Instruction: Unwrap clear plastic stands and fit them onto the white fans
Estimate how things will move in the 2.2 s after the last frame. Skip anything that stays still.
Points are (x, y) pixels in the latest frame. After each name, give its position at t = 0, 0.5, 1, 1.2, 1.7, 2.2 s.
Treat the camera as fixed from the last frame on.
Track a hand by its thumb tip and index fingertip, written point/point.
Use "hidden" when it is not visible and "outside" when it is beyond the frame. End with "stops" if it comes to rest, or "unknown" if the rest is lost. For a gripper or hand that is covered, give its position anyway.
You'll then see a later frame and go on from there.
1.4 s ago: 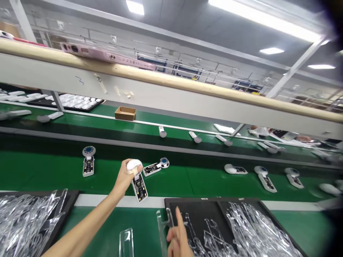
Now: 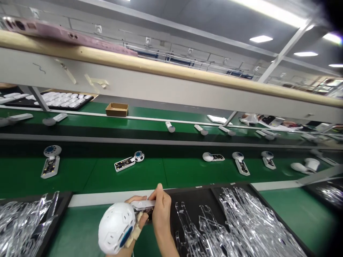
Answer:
white handheld fan: (129, 220) (96, 160) (77, 155) stops
white fan with soccer-ball pattern: (129, 161) (129, 161) (114, 157) (120, 162) (117, 191) (110, 210)
clear plastic stand: (144, 210) (97, 169) (76, 161) stops
clear plastic stand: (122, 232) (123, 230) (134, 229) (144, 235) (147, 233) (137, 214)
left hand: (147, 207)/(142, 198) (104, 157)/(98, 157) (129, 152)/(127, 152) (128, 158)/(124, 157) (119, 161)/(120, 163) (120, 176)/(119, 173)
right hand: (160, 184)/(151, 203) (127, 223)/(126, 224) (140, 236)/(134, 235) (150, 225)/(145, 221) (161, 244)/(141, 230) (143, 221)/(142, 198)

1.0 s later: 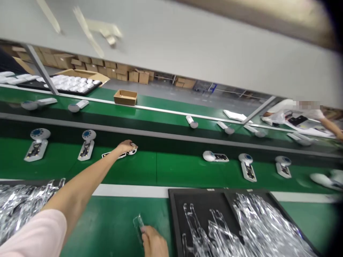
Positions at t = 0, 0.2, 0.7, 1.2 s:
white fan with soccer-ball pattern: (121, 152) (128, 159) (125, 228) outside
clear plastic stand: (140, 229) (150, 239) (155, 239) (147, 224)
left hand: (137, 145)/(134, 145) (135, 152)/(132, 150) (126, 158)/(128, 159) (127, 176)/(126, 170)
right hand: (145, 235)/(139, 233) (157, 226)/(151, 220) (168, 251)/(147, 233) (151, 228)/(151, 203)

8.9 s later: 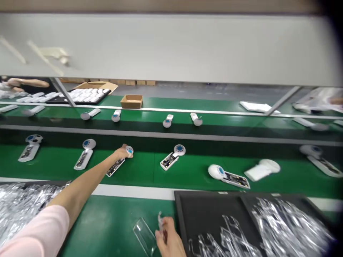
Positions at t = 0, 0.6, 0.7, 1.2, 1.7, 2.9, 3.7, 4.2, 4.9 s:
white handheld fan: (119, 161) (123, 195) (110, 216) (95, 213) (91, 233) (2, 167) stops
white handheld fan: (173, 157) (173, 157) (173, 157) (173, 157) (173, 157) hidden (130, 199) (134, 234) (75, 161)
white handheld fan: (229, 176) (229, 176) (229, 176) (229, 176) (229, 176) (229, 176) (229, 176) (229, 176) (132, 171)
clear plastic stand: (161, 226) (128, 220) (112, 228) (93, 227) (104, 246) outside stops
clear plastic stand: (145, 236) (145, 236) (145, 236) (145, 236) (145, 236) (149, 225) (137, 206) (151, 242) (78, 167)
left hand: (131, 147)/(130, 147) (127, 165)/(130, 164) (126, 175)/(129, 172) (114, 179)/(115, 172) (121, 209)/(126, 199) unknown
right hand: (156, 232)/(157, 223) (145, 208)/(150, 191) (139, 206)/(144, 187) (130, 214)/(134, 190) (149, 206)/(142, 202) (151, 228)/(150, 211) (142, 209)/(149, 188) (173, 210)/(157, 221) (228, 226)/(233, 218)

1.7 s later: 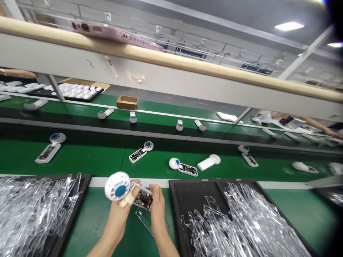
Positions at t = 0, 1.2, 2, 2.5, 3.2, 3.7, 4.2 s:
white handheld fan: (131, 193) (66, 146) stops
white handheld fan: (141, 152) hidden (147, 177) (153, 199) (105, 148) stops
white handheld fan: (183, 167) (183, 167) (183, 167) (183, 167) (133, 165) (150, 175) (147, 177)
clear plastic stand: (143, 198) (66, 151) stops
clear plastic stand: (145, 221) (153, 205) (150, 185) (163, 206) (106, 153) stops
clear plastic stand: hidden hidden hidden hidden (209, 202) (153, 181) (149, 183)
right hand: (155, 187)/(147, 188) (153, 209)/(152, 196) (149, 191)/(155, 174) (174, 188)/(160, 200) (209, 202)/(212, 196) (151, 186)/(158, 172) (148, 192)/(154, 176)

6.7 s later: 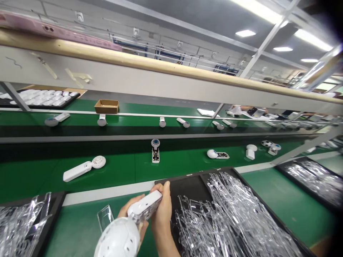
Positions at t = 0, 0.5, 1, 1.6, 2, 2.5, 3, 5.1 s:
white handheld fan: hidden (127, 185) (122, 184) (69, 153) stops
white handheld fan: (84, 168) (84, 168) (84, 168) (47, 165) (44, 151) (111, 188) (132, 185) hidden
white handheld fan: (155, 151) (155, 151) (155, 151) (155, 151) (155, 151) (155, 151) (155, 151) (111, 164)
clear plastic stand: hidden (135, 186) (132, 177) (69, 156) stops
clear plastic stand: (106, 218) (106, 218) (105, 217) (104, 214) (112, 217) (130, 190) (140, 192) hidden

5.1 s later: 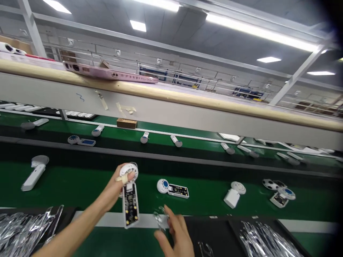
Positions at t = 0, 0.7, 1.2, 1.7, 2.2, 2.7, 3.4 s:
white handheld fan: (129, 194) (154, 228) (152, 246) (122, 183) (107, 187) (107, 187) hidden
white handheld fan: (173, 188) (173, 188) (173, 188) (173, 188) (156, 189) (181, 236) outside
clear plastic stand: hidden (160, 249) (170, 256) (124, 191) (106, 194) (106, 194) hidden
clear plastic stand: hidden hidden hidden outside (195, 235) (156, 214) (165, 240)
left hand: (133, 170)/(131, 165) (152, 202)/(154, 196) (155, 240)/(146, 217) (123, 176)/(115, 175) (141, 176)/(132, 172) (159, 188)/(150, 183) (169, 235)/(159, 217)

